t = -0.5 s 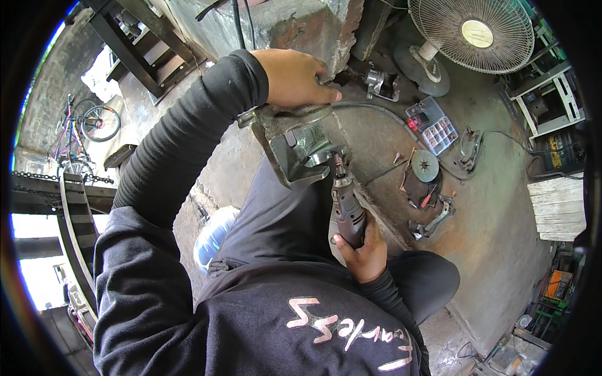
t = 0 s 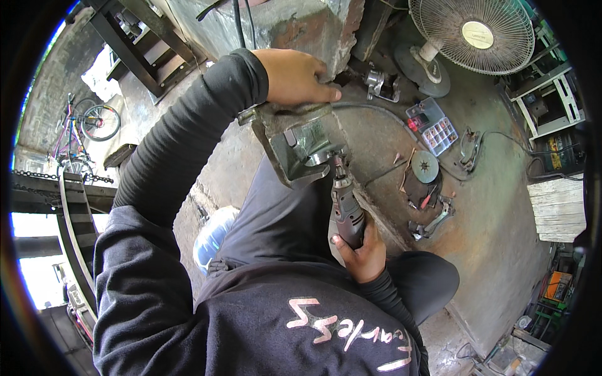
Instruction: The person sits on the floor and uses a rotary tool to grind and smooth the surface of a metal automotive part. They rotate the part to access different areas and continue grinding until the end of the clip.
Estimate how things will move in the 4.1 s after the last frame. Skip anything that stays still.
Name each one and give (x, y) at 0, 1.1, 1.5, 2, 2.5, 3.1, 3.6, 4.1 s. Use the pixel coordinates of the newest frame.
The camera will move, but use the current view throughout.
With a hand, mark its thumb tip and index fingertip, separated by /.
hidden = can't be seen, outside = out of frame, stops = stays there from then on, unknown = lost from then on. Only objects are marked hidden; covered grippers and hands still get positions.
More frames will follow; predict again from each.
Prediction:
greenish metal brake caliper: (294, 138) (295, 139) (295, 143) (293, 143) (287, 136) (289, 138) (288, 138) (278, 152)
gray corded rotary tool: (347, 208) (350, 208) (343, 208) (341, 209) (342, 205) (338, 208) (341, 204) (418, 228)
left hand: (338, 98)/(310, 75) (338, 98)/(309, 75) (337, 101)/(309, 77) (336, 100)/(309, 77) (325, 95)/(300, 75) (325, 98)/(299, 76) (324, 100)/(303, 74) (270, 163)/(253, 107)
right hand: (335, 237)/(363, 207) (334, 235)/(363, 205) (331, 236)/(360, 205) (330, 237)/(359, 206) (329, 235)/(357, 204) (328, 237)/(356, 206) (328, 236)/(355, 206) (404, 237)/(410, 221)

